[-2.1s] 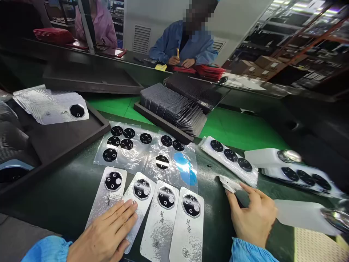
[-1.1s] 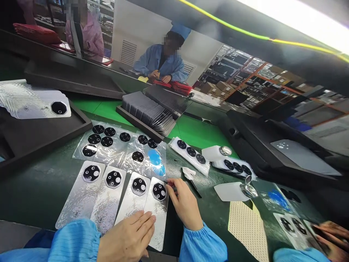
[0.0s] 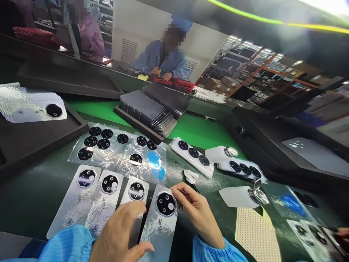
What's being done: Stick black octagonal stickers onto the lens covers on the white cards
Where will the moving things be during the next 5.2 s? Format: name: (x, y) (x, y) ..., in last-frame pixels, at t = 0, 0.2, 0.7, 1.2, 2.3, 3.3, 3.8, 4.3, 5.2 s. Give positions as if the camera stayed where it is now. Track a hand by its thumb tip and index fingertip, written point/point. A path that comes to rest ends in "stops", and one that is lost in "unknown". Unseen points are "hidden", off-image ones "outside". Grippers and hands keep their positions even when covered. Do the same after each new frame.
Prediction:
white phone back card: (159, 227) (134, 234) (109, 225) (101, 221) (111, 223) (109, 221) (114, 226) stops
black octagonal sticker: (136, 159) (136, 159) (135, 160) (133, 162) (150, 191) (142, 192) (118, 198) stops
left hand: (151, 241)/(147, 208) (138, 229)/(135, 190) (108, 212)/(107, 184) (102, 205)/(104, 178) (113, 208)/(118, 180) (112, 205)/(116, 179) (110, 211)/(113, 185) (110, 211)/(113, 183) (113, 209)/(114, 183)
right hand: (170, 189)/(168, 196) (151, 189)/(148, 193) (135, 165)/(136, 156) (136, 168)/(132, 158) (151, 198)/(152, 183) (144, 199)/(144, 185) (124, 206)/(120, 189) (122, 207)/(119, 189) (124, 208)/(120, 191)

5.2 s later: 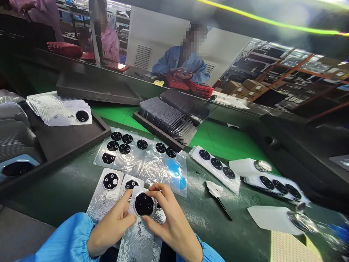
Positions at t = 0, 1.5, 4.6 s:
white phone back card: (138, 231) (131, 230) (61, 113)
black octagonal sticker: (144, 205) (139, 204) (79, 116)
left hand: (139, 214)/(136, 187) (138, 195)/(138, 184) (99, 138)/(99, 131)
right hand: (149, 214)/(147, 197) (137, 219)/(141, 196) (159, 151)/(162, 144)

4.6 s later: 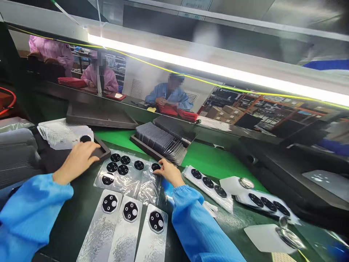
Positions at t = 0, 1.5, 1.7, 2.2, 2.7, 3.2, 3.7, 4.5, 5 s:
white phone back card: (153, 240) hidden (153, 260) outside (163, 259) (148, 237) (147, 236) (148, 238) (148, 240)
black octagonal sticker: (156, 168) (163, 174) (184, 196) outside (169, 261) (174, 238) (174, 231) (166, 225) (153, 224)
left hand: (104, 159)/(103, 153) (159, 247)/(161, 224) outside/(159, 224) (149, 255)/(162, 224) (151, 239)/(148, 210) (144, 228)/(145, 212) (142, 229)/(145, 213) (145, 230)/(146, 214) (147, 234)/(149, 217)
right hand: (156, 172)/(159, 165) (164, 176)/(166, 169) (182, 201)/(181, 189) outside/(171, 259) outside/(162, 249) (175, 252)/(173, 234) (177, 245)/(175, 229) (170, 239)/(169, 222) (157, 241)/(154, 221)

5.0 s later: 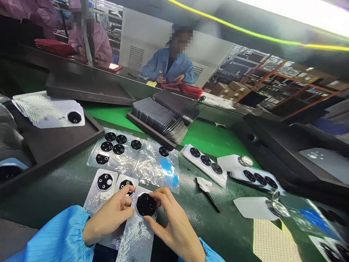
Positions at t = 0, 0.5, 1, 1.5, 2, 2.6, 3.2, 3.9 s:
white phone back card: (139, 231) (139, 233) (139, 234) (135, 235) (134, 236) (132, 234) (135, 231) (134, 238)
left hand: (141, 211)/(143, 195) (140, 212)/(142, 197) (143, 211)/(145, 196) (139, 202)/(138, 191) (141, 198)/(141, 191) (138, 195)/(140, 192) (145, 195)/(144, 197) (149, 211)/(149, 199)
right hand: (151, 215)/(148, 199) (151, 215)/(148, 200) (151, 217)/(148, 201) (145, 215)/(147, 199) (143, 211)/(146, 200) (140, 212)/(146, 200) (158, 202)/(152, 193) (159, 202)/(152, 197)

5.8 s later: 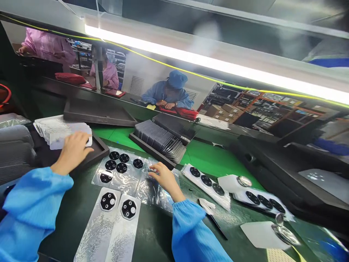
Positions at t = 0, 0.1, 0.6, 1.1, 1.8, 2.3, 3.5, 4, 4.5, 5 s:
white phone back card: (99, 226) (99, 226) (98, 230) (97, 231) (131, 249) (135, 245) (134, 243) (135, 245) (135, 247) (135, 248)
black octagonal sticker: (138, 163) (138, 163) (138, 163) (138, 163) (163, 182) (167, 203) (166, 205) (159, 209) (142, 218) (141, 219)
left hand: (103, 153)/(102, 149) (106, 171)/(106, 164) (103, 216)/(111, 191) (100, 216)/(109, 194) (132, 236)/(139, 214) (135, 230)/(143, 209) (136, 226)/(143, 209) (136, 227)/(143, 209) (136, 231)/(142, 215) (136, 231)/(137, 220)
right hand: (150, 173)/(149, 168) (142, 170)/(142, 164) (137, 165)/(140, 160) (138, 169)/(137, 160) (162, 187)/(162, 176) (167, 209)/(168, 198) (165, 210)/(166, 199) (158, 217)/(159, 202) (144, 229)/(143, 209) (144, 229)/(142, 209)

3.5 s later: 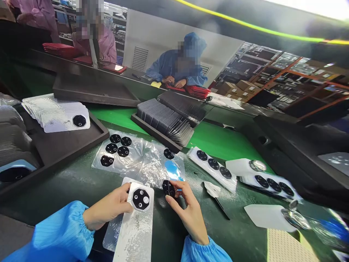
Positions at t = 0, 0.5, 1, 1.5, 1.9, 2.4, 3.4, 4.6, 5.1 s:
white phone back card: (135, 227) (135, 228) (136, 230) (135, 232) (135, 232) (130, 235) (129, 234) (131, 235) (83, 162)
black octagonal sticker: (168, 189) (161, 195) (143, 204) (143, 204) (143, 204) (142, 205) (139, 202) (143, 212) hidden
left hand: (137, 212)/(145, 193) (137, 212)/(144, 193) (137, 215)/(143, 199) (137, 216)/(138, 205) (136, 214)/(138, 205) (140, 203)/(142, 197) (147, 209)/(144, 194) (145, 203)/(138, 208) unknown
right hand: (167, 193)/(169, 183) (160, 201)/(162, 187) (146, 212)/(145, 194) (145, 213)/(143, 195) (145, 212)/(143, 195) (141, 211)/(143, 196) (151, 198)/(148, 191) (150, 195)/(151, 205) (157, 190)/(152, 188)

